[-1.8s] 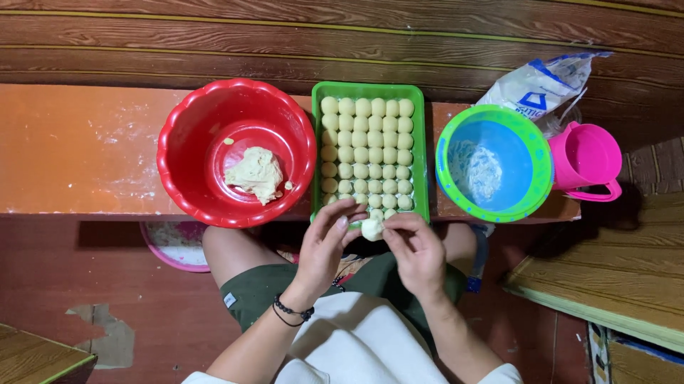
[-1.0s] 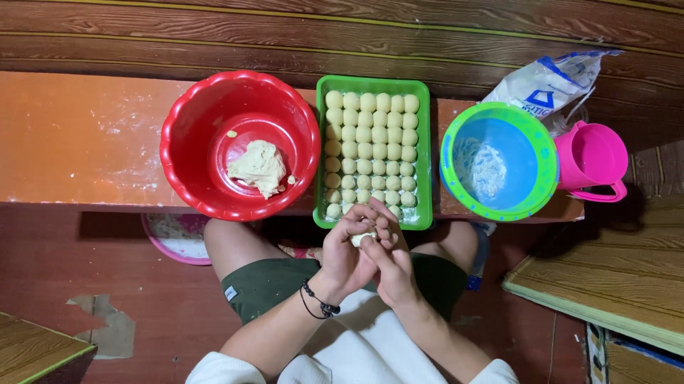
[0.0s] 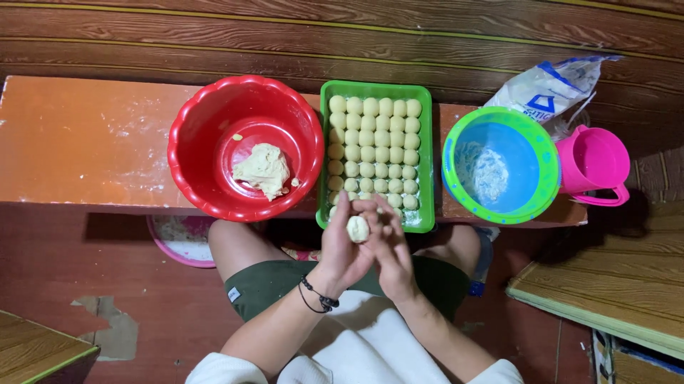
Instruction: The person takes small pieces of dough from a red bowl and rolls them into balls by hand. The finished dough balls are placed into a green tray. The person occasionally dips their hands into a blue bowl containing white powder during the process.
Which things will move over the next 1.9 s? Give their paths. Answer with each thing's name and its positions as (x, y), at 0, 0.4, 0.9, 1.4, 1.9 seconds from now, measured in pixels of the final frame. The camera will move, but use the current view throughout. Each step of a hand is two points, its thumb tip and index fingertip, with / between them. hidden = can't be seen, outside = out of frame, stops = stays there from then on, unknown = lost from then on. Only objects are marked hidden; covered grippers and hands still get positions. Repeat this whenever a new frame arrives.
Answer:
left hand: (343, 192)/(372, 205) (347, 200)/(377, 178) (345, 188)/(375, 171) (317, 196)/(363, 178) (334, 208)/(355, 183)
right hand: (370, 233)/(380, 191) (356, 252)/(371, 203) (348, 251)/(350, 181) (307, 284)/(310, 204) (335, 242)/(343, 176)

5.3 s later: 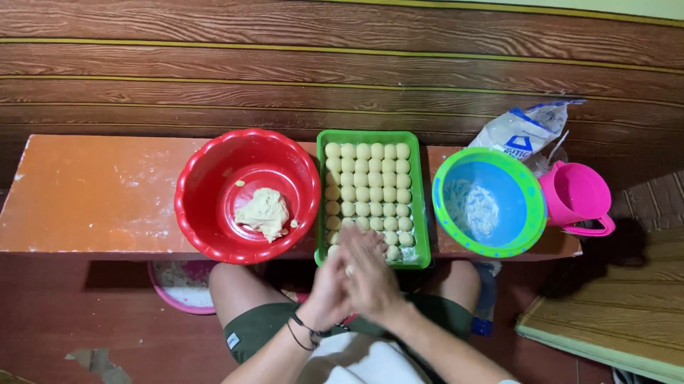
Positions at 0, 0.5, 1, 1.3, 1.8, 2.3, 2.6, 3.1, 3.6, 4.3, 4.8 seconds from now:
small dough ball: (349, 271) (354, 269) (359, 268) (347, 244) (420, 251) (408, 251) (398, 254) stops
large dough lump: (263, 212) (263, 212) (263, 212) (263, 212) (263, 212) (263, 212) (263, 212) (263, 212) (252, 206) (238, 197) (246, 215)
left hand: (338, 238)/(371, 228) (329, 276)/(343, 244) (358, 255)/(368, 255) (340, 230)/(364, 229) (340, 260)/(341, 262) (320, 268)/(325, 274) (330, 270)/(334, 275) (308, 248)/(327, 228) (221, 277)/(217, 268) (268, 223)/(223, 181) (285, 208)/(277, 194)
right hand: (340, 273)/(335, 238) (336, 268)/(340, 230) (393, 242)/(391, 227) (401, 257)/(401, 227) (414, 261)/(415, 243) (418, 261)/(412, 253) (420, 269)/(408, 255) (290, 290)/(286, 253) (245, 215)/(238, 190) (257, 191)/(243, 177) (269, 210)/(250, 199)

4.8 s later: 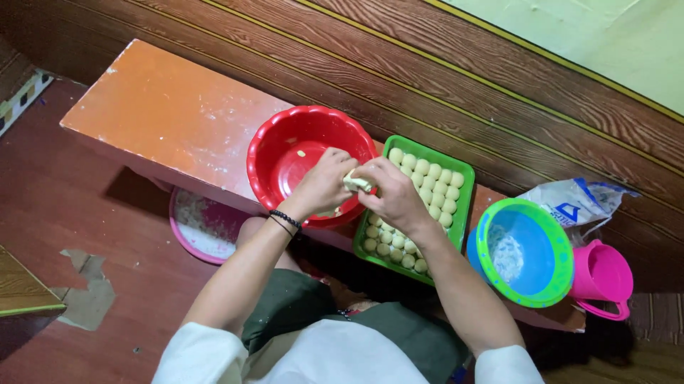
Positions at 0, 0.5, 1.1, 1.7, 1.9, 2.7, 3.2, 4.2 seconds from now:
large dough lump: (349, 182) (343, 166) (321, 166) stops
small torn dough piece: hidden (357, 169) (401, 212) (405, 232) (394, 236) (392, 242) (339, 178) (357, 180)
left hand: (358, 192)/(357, 176) (344, 158)/(339, 156) (387, 206)/(393, 180) (409, 240)/(409, 224) (403, 242)/(400, 227) (393, 239)/(393, 238) (351, 185)/(350, 178) (420, 226)/(433, 227)
right hand: (357, 187)/(350, 171) (353, 175)/(349, 160) (415, 221)/(410, 200) (410, 231)/(411, 221) (408, 231)/(408, 222) (388, 253)/(396, 225) (438, 256)/(444, 246) (461, 248)/(448, 243)

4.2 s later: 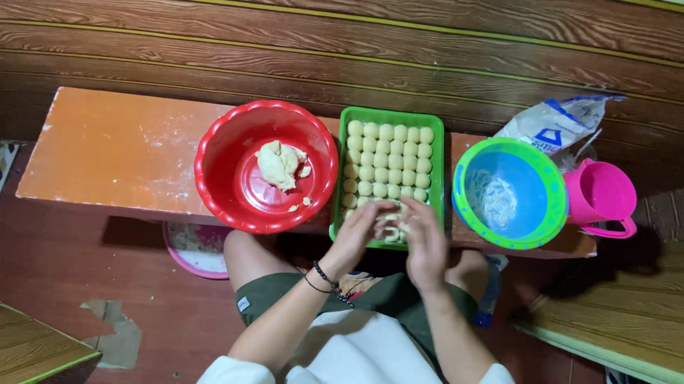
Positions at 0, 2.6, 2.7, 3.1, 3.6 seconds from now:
left hand: (373, 204)/(390, 201) (346, 281)/(347, 257) (387, 265)/(395, 259) (336, 228)/(321, 236) (340, 228)/(328, 227)
right hand: (419, 216)/(407, 214) (351, 276)/(346, 228) (380, 251)/(378, 217) (440, 239)/(449, 235) (436, 236)/(443, 236)

